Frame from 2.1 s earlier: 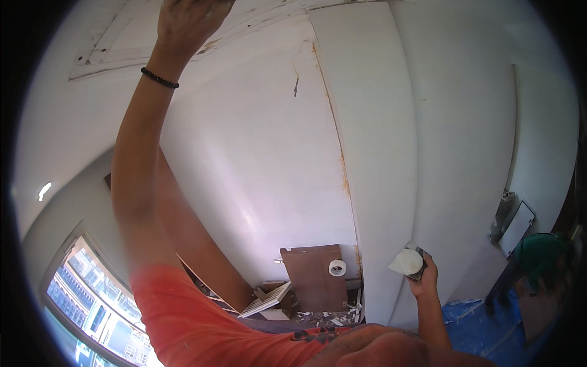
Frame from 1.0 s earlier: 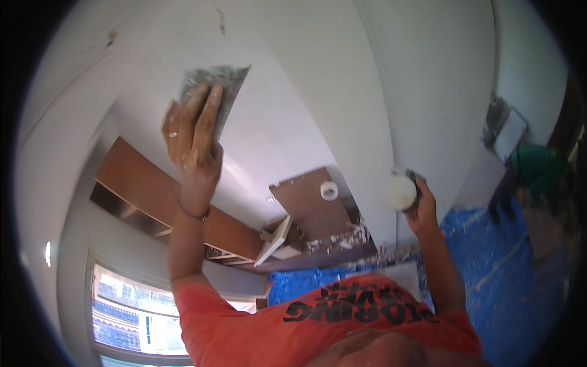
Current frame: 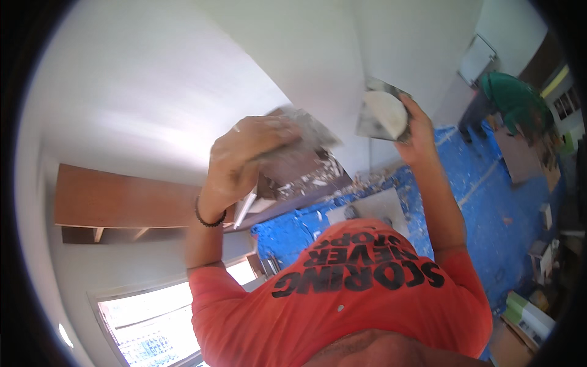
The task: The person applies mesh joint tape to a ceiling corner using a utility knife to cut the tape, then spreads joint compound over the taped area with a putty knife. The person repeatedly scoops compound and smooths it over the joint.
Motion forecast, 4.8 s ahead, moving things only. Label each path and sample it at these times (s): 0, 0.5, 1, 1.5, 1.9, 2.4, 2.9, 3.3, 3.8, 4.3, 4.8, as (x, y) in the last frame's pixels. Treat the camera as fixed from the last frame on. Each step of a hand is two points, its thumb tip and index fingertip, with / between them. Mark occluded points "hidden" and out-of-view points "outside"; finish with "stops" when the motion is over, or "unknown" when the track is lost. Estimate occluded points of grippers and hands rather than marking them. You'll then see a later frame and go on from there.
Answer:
wide metal putty blade: (298, 136) hidden hidden hidden (292, 149) (313, 172) (316, 206) (303, 200) (346, 187) (279, 199) (306, 195)
dark metal plate with joint compound: (383, 112) (359, 119) (343, 123) (344, 121) (336, 129) (341, 128) (324, 132) (342, 205) (334, 154) (331, 150) (335, 146)
right hand: (403, 97)/(388, 95) (379, 104)/(365, 101) (360, 104)/(348, 103) (357, 100)/(342, 102) (348, 103)/(329, 109) (348, 101)/(331, 111) (334, 110)/(316, 116) (323, 174)/(326, 190) (338, 137)/(322, 154) (338, 120)/(322, 131) (345, 114)/(329, 121)

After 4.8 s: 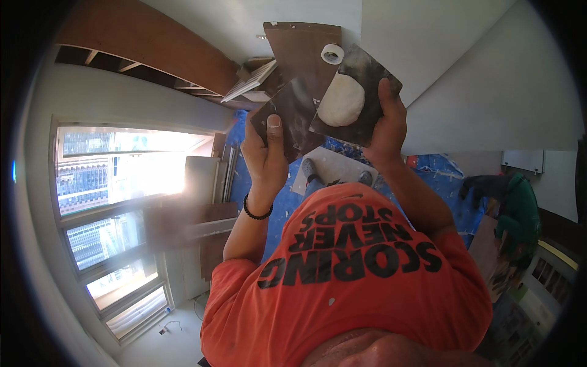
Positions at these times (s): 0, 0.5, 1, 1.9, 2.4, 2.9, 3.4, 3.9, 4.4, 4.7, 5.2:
wide metal putty blade: (290, 119) (269, 98) (345, 62) (349, 66) (344, 72) (338, 75) (334, 75) (336, 75) (337, 76) stops
dark metal plate with joint compound: (356, 96) (336, 110) (338, 108) (347, 112) (345, 118) stops
left hand: (282, 119)/(276, 107) (252, 90)/(260, 81) (299, 65)/(292, 55) unknown
right hand: (391, 77)/(370, 70) (359, 88)/(341, 84) (366, 84)/(345, 79) (377, 86)/(353, 81) (372, 90)/(350, 84) stops

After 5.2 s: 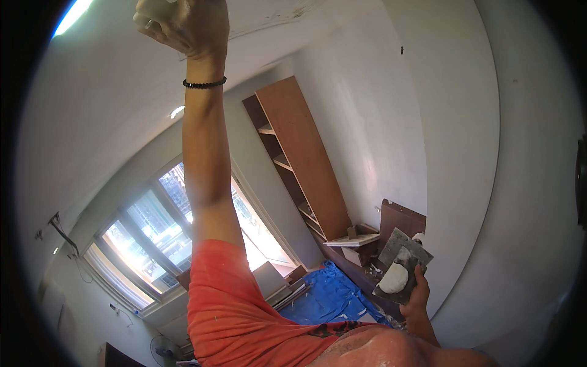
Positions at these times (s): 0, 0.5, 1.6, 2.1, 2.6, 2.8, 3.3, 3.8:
wide metal putty blade: (405, 250) (406, 248) (407, 250) (413, 249) (433, 249) (446, 254) (448, 254) (451, 255)
dark metal plate with joint compound: (396, 280) (396, 278) (396, 280) (400, 279) (415, 277) (425, 279) stops
right hand: (419, 265)/(409, 259) (420, 264)/(410, 258) (421, 266)/(411, 260) (425, 267)/(415, 262) (441, 270)/(433, 262) (450, 277)/(445, 267) unknown

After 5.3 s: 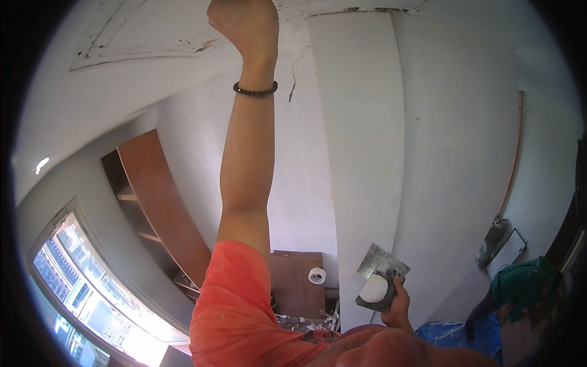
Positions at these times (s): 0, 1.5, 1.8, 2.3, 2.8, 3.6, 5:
wide metal putty blade: (383, 263) (383, 263) (382, 264) (373, 263) (360, 267) (352, 270) (320, 296)
dark metal plate with joint compound: (377, 290) (376, 291) (374, 290) (370, 291) (364, 293) (361, 296) (367, 298)
left hand: outside outside (275, 7)/(263, 7) (288, 5)/(266, 23) outside outside (310, 304)/(311, 298)
right hand: (397, 276)/(387, 273) (397, 277)/(386, 274) (397, 277)/(386, 274) (389, 274)/(377, 273) (379, 273)/(366, 275) (372, 274)/(358, 278) (372, 276)/(360, 285)

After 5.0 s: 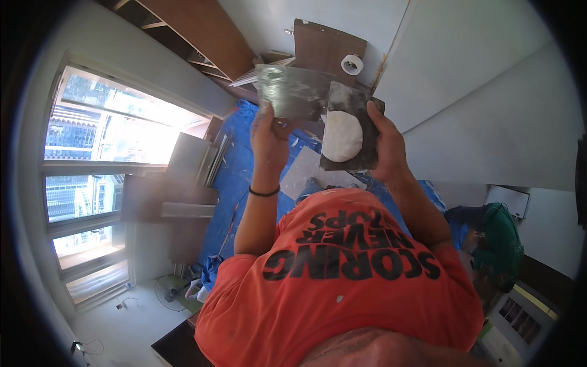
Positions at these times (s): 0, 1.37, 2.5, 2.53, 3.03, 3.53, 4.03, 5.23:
wide metal putty blade: (292, 94) (77, 25) hidden hidden hidden hidden hidden (236, 107)
dark metal plate with joint compound: (350, 128) (312, 70) (365, 97) (365, 97) (364, 98) (361, 101) (359, 102) (278, 78)
left hand: (272, 103)/(280, 94) (83, 21)/(75, 25) unknown
right hand: (372, 102)/(350, 102) (330, 54)/(317, 55) (386, 93)/(376, 88) (386, 93)/(376, 88) (384, 93)/(373, 88) (382, 95)/(372, 90) (380, 95)/(369, 90) (295, 58)/(277, 59)

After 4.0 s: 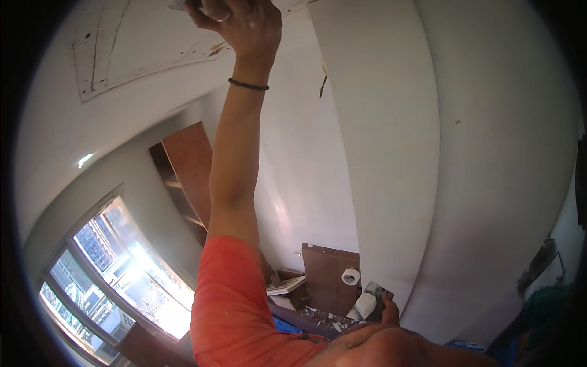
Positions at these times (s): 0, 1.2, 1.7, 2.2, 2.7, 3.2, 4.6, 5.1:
wide metal putty blade: (197, 6) (275, 313) (263, 323) (246, 312) (265, 324) (273, 319) (140, 9) outside
dark metal plate with joint compound: (371, 303) (308, 294) (300, 290) (286, 321) (306, 318) (316, 303) (437, 316) (436, 316)
left hand: outside (269, 324)/(276, 312) (254, 317)/(260, 314) (241, 321)/(236, 310) (259, 335)/(269, 325) (264, 331)/(278, 322) (156, 10)/outside outside
right hand: (386, 292)/(377, 291) (319, 280)/(306, 281) (316, 279)/(307, 272) (301, 304)/(287, 308) (318, 302)/(305, 303) (329, 290)/(322, 288) (452, 320)/(446, 309) (449, 322)/(442, 311)

